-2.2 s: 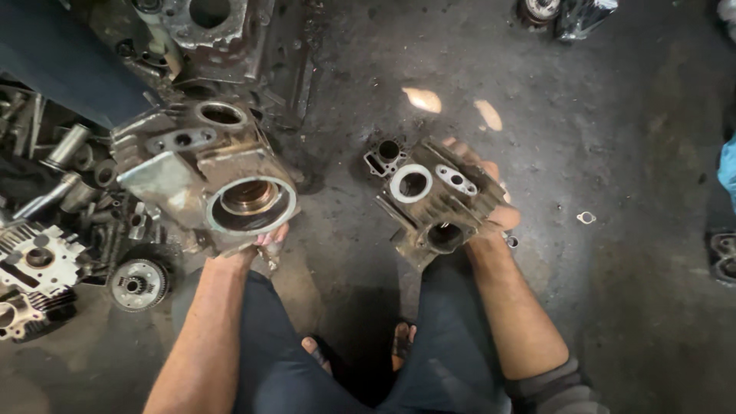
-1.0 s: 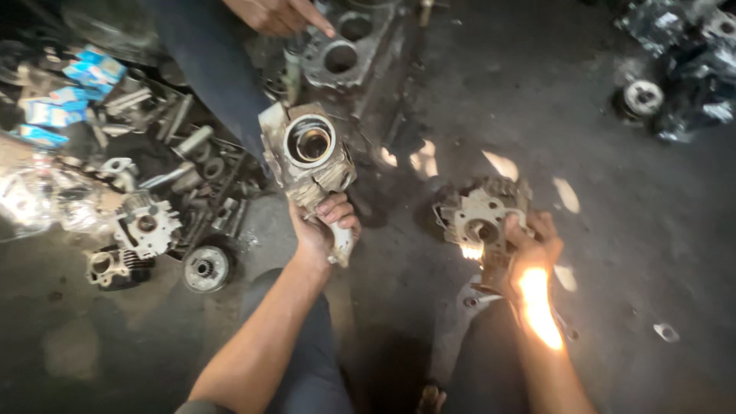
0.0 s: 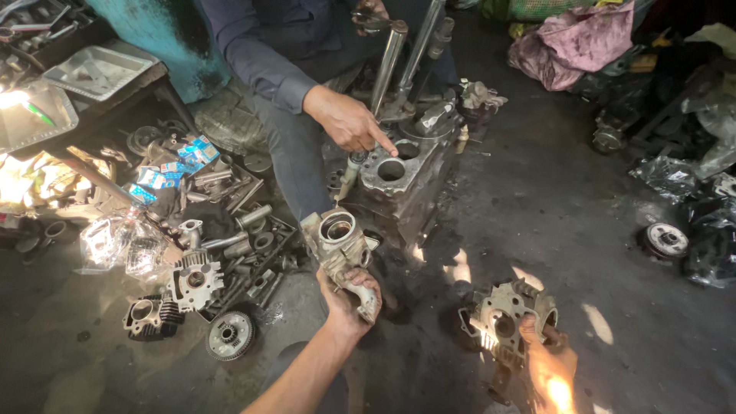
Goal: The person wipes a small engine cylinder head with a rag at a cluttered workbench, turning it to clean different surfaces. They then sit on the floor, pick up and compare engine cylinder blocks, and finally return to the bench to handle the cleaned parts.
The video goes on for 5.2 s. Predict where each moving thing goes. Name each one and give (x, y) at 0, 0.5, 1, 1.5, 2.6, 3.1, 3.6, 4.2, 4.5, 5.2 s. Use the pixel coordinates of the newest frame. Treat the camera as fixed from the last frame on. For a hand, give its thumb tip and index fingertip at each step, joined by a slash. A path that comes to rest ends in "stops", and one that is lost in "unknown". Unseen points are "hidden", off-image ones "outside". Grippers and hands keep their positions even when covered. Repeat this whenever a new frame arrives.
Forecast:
left hand: (325, 260)/(347, 275) (324, 262)/(343, 276) (323, 265)/(342, 279) (326, 266)/(345, 280) (324, 269)/(350, 281) (319, 270)/(347, 280) (318, 273)/(346, 282) (320, 273)/(345, 283) (321, 273)/(347, 283) (324, 265)/(361, 278)
right hand: (522, 320)/(540, 333) (525, 319)/(540, 331) (523, 323)/(540, 336) (527, 322)/(539, 333) (524, 318)/(527, 323) (524, 318)/(526, 328) (525, 320)/(516, 322) (523, 315)/(515, 327) (526, 318)/(518, 326) (517, 318)/(519, 316)

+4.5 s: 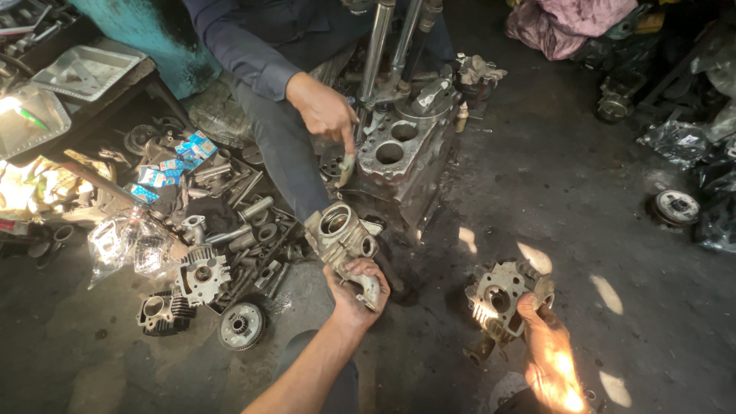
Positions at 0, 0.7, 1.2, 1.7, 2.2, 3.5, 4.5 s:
light cylinder head with intake pipe: (342, 239) (350, 235) (407, 259) (415, 339) (417, 349) (414, 348) (410, 334)
dark grimy cylinder head: (507, 298) (506, 292) (488, 323) (478, 390) (454, 383) outside (453, 365)
left hand: (323, 260)/(349, 268) (325, 252)/(363, 263) (392, 269)/(395, 275) (415, 348)/(401, 316) (429, 361)/(427, 342) (418, 345)/(428, 332) (422, 312)/(410, 299)
right hand: (530, 293)/(523, 301) (522, 294)/(524, 291) (496, 311)/(509, 310) (467, 357)/(489, 376) (439, 334)/(458, 363) outside (475, 378)/(478, 360)

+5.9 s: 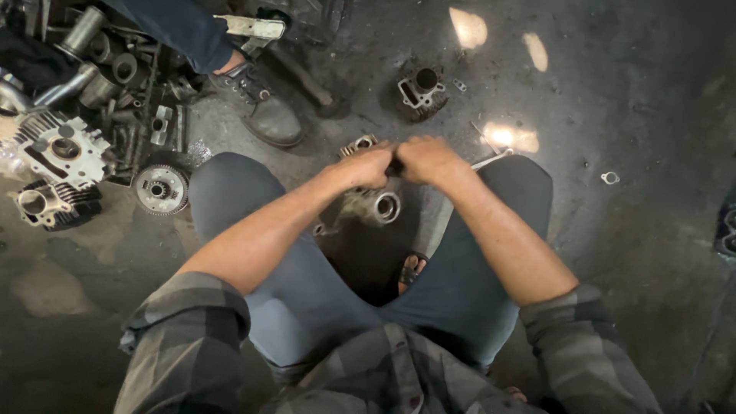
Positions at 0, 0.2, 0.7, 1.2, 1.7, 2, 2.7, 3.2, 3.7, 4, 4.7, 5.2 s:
light cylinder head with intake pipe: (361, 151) (364, 148) (382, 147) (383, 154) (373, 153) (376, 144) (383, 151) (376, 146) (365, 156) (365, 151) (370, 144) (371, 146)
dark grimy cylinder head: (373, 206) (373, 206) (351, 211) (354, 202) (385, 198) (391, 195) (335, 216) (338, 216) (356, 210) (372, 200) stops
left hand: (392, 177)/(405, 150) (383, 166)/(396, 147) (382, 151)/(393, 137) (387, 157)/(394, 147) (378, 153)/(392, 129) (380, 178)/(410, 136) (381, 163)/(399, 153) (394, 159)/(400, 152) (367, 154)/(380, 149) (384, 197)/(387, 177) (394, 185)/(392, 171) (391, 193)/(394, 178)
right hand: (402, 169)/(406, 160) (412, 177)/(414, 171) (314, 265)/(301, 253) (377, 258)/(370, 247) (379, 207)/(401, 202) (390, 183)/(398, 170) (372, 208)/(368, 203) (304, 234)/(290, 220) (368, 232)/(354, 210) (370, 207)/(373, 189) (411, 96)/(427, 112) (415, 96)/(428, 84)

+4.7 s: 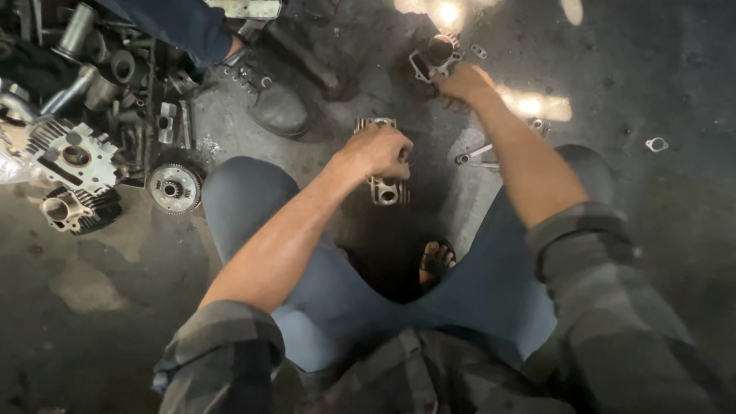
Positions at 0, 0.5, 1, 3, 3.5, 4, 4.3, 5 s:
dark grimy cylinder head: (389, 187) (387, 190) (387, 191) (382, 192) (374, 196) (373, 198) (377, 196) (382, 193)
finned cylinder block: (436, 60) (435, 65) (433, 64) (433, 64) (433, 64) (426, 65) (428, 69) (422, 103)
left hand: (407, 176)/(404, 160) (404, 184)/(407, 167) (404, 187)/(409, 166) (402, 185)/(408, 167) (401, 191)/(406, 171) (397, 194)/(400, 175) (400, 192)/(405, 171) (400, 185)/(406, 168)
right hand: (423, 72)/(441, 88) (428, 70)/(442, 55) (449, 156)/(452, 156) unknown

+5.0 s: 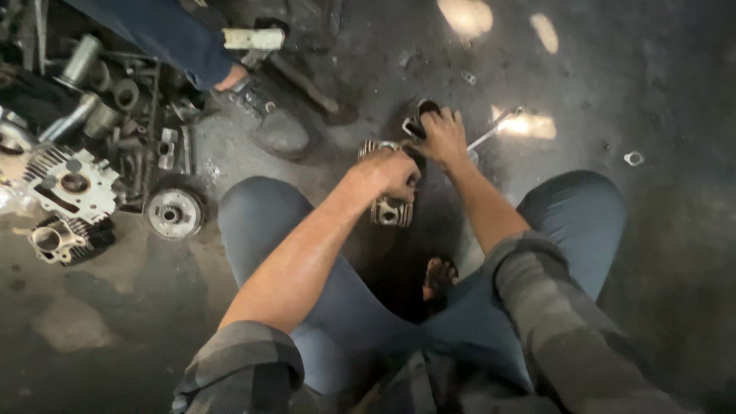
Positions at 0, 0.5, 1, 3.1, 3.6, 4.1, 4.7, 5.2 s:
finned cylinder block: (424, 124) (481, 93) (649, 32) hidden hidden hidden hidden hidden
right hand: (394, 141)/(415, 111) (498, 62)/(506, 63) (717, 46)/outside unknown

